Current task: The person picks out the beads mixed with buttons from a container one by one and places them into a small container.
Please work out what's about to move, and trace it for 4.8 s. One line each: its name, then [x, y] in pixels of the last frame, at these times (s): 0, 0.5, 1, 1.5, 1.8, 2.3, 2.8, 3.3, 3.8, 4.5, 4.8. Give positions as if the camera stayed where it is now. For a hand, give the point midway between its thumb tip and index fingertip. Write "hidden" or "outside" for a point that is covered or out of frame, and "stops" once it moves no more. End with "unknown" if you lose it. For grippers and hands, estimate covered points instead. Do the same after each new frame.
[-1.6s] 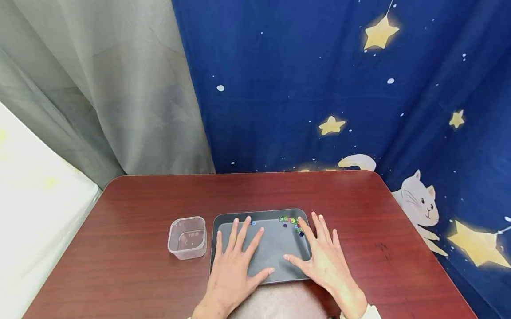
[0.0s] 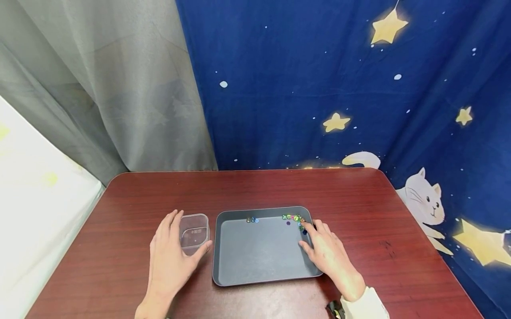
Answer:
yellow-green glass bead: hidden hidden [305, 231] [306, 231] [308, 233] [308, 233] [307, 233] [307, 233] [307, 232] [302, 227] [299, 223]
left hand: [191, 227] [183, 233] stops

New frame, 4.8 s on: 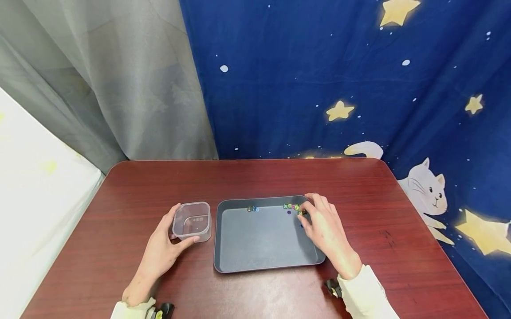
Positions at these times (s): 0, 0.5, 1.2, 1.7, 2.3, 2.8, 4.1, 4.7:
yellow-green glass bead: [300, 214] [293, 212] [286, 211] [279, 209] [272, 208] [264, 210] [254, 211] [247, 211]
right hand: [295, 216] [288, 215] [281, 214] [273, 212] [265, 212] [259, 213] [247, 214] [240, 214]

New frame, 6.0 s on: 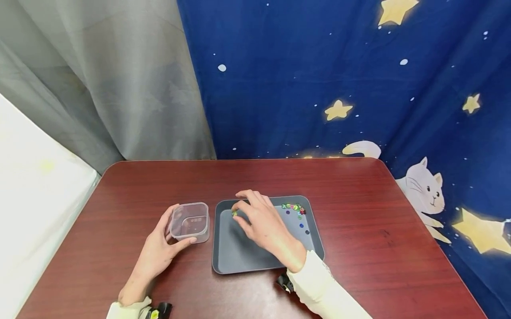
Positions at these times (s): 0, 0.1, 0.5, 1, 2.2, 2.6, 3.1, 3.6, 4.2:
yellow-green glass bead: [235, 214] [233, 214] [229, 216] [224, 218] [215, 220] [211, 223] [208, 224] [203, 225] [203, 228]
right hand: [228, 216] [227, 216] [222, 218] [217, 219] [206, 220] [203, 222] [201, 224] [196, 225] [194, 227]

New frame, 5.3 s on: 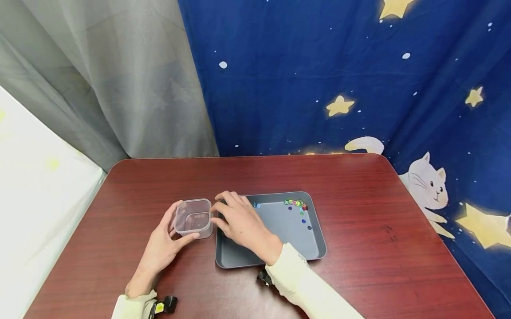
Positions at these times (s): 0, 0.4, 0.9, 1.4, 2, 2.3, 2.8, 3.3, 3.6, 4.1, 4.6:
right hand: [206, 217] [219, 211] [228, 208] [236, 207] [241, 207] [245, 208] [248, 208] [248, 209] stops

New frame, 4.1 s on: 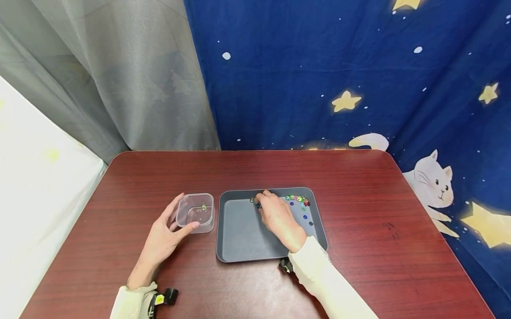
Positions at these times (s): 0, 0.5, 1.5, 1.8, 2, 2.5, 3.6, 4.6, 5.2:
blue glass bead: [257, 202] [256, 204] [246, 201] [241, 202] [240, 202] [237, 204] [224, 207] [215, 209] hidden
right hand: [253, 207] [252, 208] [241, 204] [237, 204] [234, 205] [231, 207] [218, 210] [208, 212] [200, 217]

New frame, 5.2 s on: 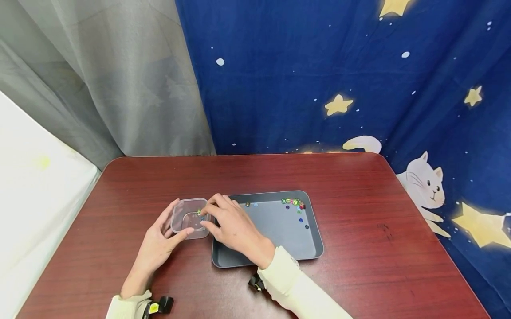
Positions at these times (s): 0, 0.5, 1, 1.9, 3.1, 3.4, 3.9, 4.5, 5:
right hand: [195, 221] [194, 224] [194, 224] [210, 216] [251, 208] [251, 206] [246, 206] [241, 208] [240, 209]

